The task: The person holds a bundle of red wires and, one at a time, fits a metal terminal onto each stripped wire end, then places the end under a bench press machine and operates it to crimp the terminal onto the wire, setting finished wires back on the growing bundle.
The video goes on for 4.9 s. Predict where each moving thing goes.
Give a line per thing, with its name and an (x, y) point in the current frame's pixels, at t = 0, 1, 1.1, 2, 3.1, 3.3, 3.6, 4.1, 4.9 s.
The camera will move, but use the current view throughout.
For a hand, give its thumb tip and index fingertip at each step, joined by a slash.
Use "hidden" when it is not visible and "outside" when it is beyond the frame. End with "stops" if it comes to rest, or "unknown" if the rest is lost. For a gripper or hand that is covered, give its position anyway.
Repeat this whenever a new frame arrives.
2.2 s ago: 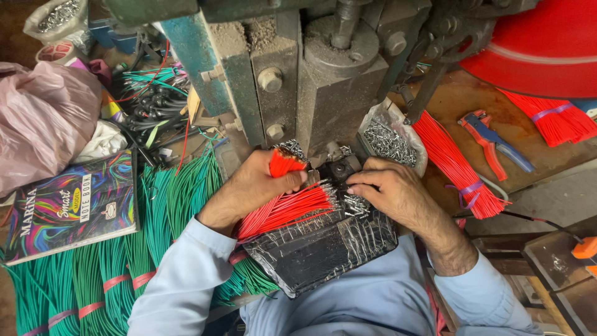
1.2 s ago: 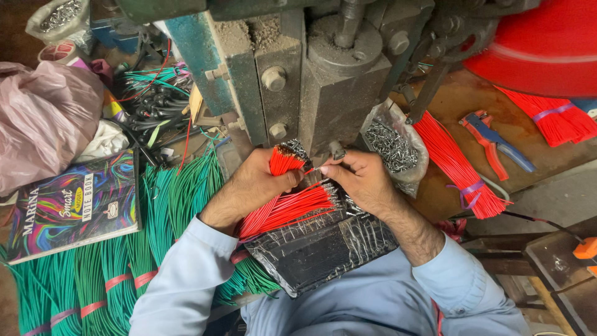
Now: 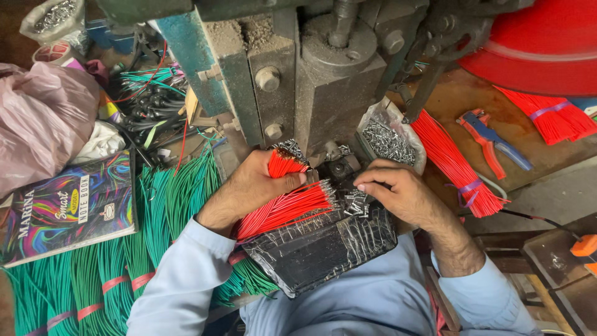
right hand: (361, 187)/(357, 183) (331, 173)/(328, 169) (328, 170)/(328, 166) (356, 185)/(358, 176) (323, 171)/(320, 168) (338, 181)/(332, 176) (344, 191)/(350, 186) (327, 169)/(325, 167) (353, 178)/(346, 173)

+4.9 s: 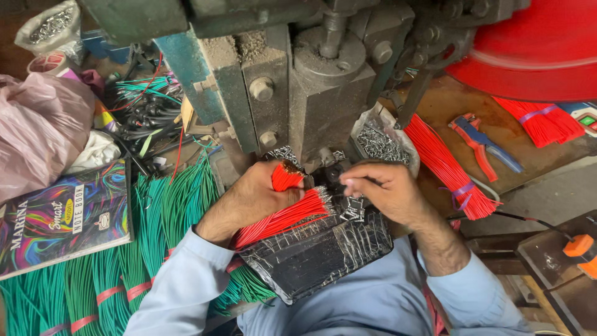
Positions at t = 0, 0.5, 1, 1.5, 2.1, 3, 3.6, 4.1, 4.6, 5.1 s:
bundle of red wires: (285, 178) (279, 173) (276, 170) (283, 176) (278, 171) (281, 175) (281, 172) (278, 171) stops
left hand: (301, 193)/(302, 188) (298, 188)/(295, 184) (293, 183)/(293, 180) (299, 192)/(298, 184) (295, 186)/(298, 184) (302, 190)/(302, 184) (297, 186)/(299, 180) (300, 187)/(298, 184) (296, 183)/(296, 181) (298, 182)/(297, 181)
right hand: (349, 183)/(342, 178) (350, 178)/(346, 172) (320, 176)/(318, 174) (343, 187)/(336, 182) (337, 175)/(330, 172) (335, 188)/(329, 184) (364, 198)/(360, 190) (351, 181)/(342, 174) (319, 175)/(316, 173) (320, 181)/(315, 176)

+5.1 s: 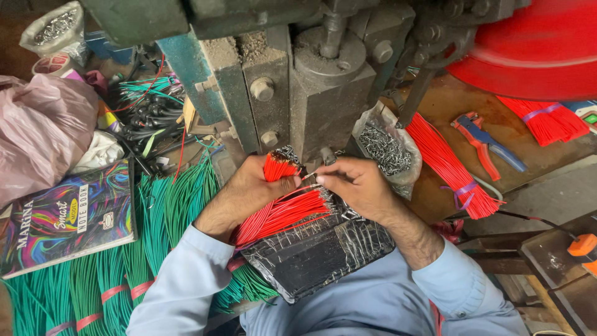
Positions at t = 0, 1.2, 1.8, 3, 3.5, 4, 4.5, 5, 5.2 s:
right hand: (322, 181)/(317, 175) (363, 200)/(368, 195) (362, 183)/(354, 176) (350, 197)/(345, 189) (347, 180)/(343, 177) (324, 175)/(321, 173) (323, 179)/(319, 173) (353, 189)/(348, 181) (347, 173)/(341, 171)

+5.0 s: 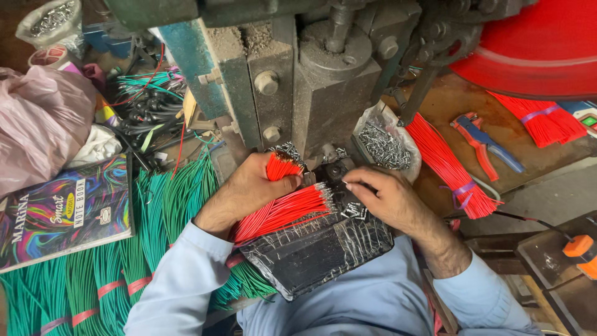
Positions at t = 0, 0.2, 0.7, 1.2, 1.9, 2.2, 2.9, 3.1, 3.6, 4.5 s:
right hand: (352, 187)/(347, 179) (346, 171)/(340, 170) (320, 173)/(318, 171) (317, 173)/(316, 170) (351, 177)/(347, 172) (324, 171)/(322, 168) (320, 174)/(318, 172) (322, 180)/(316, 174) (344, 187)/(343, 184) (319, 174)/(317, 171)

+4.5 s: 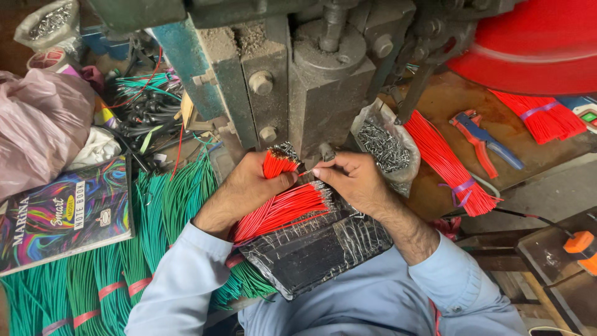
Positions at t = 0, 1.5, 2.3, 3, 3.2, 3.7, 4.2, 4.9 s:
left hand: (293, 177)/(295, 173) (298, 181)/(299, 172) (298, 181)/(300, 176) (299, 181)/(298, 179) (295, 179)/(296, 177) (297, 179)/(297, 179) (304, 187)/(301, 181) (296, 181)/(296, 178)
right hand: (319, 173)/(316, 170) (319, 172)/(318, 169) (359, 195)/(353, 188) (356, 186)/(360, 184) (340, 169)/(334, 166) (322, 172)/(318, 169) (350, 185)/(345, 181) (324, 171)/(322, 168)

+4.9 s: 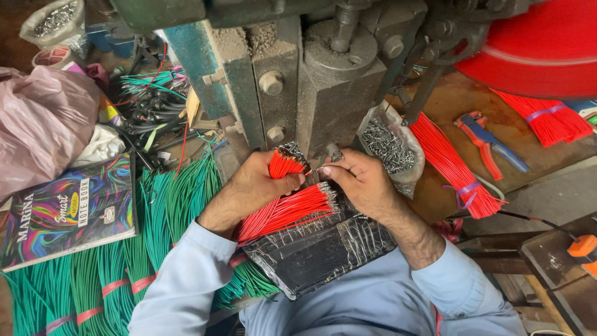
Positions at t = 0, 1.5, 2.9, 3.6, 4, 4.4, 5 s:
left hand: (300, 181)/(300, 178) (300, 179)/(301, 176) (304, 182)/(302, 177) (297, 177)/(297, 174) (305, 192)/(304, 185) (301, 182)/(300, 178) (300, 178)/(302, 173)
right hand: (327, 172)/(326, 168) (329, 174)/(326, 170) (351, 178)/(347, 170) (323, 174)/(319, 169) (363, 195)/(355, 189) (354, 181)/(347, 175) (322, 172)/(321, 170)

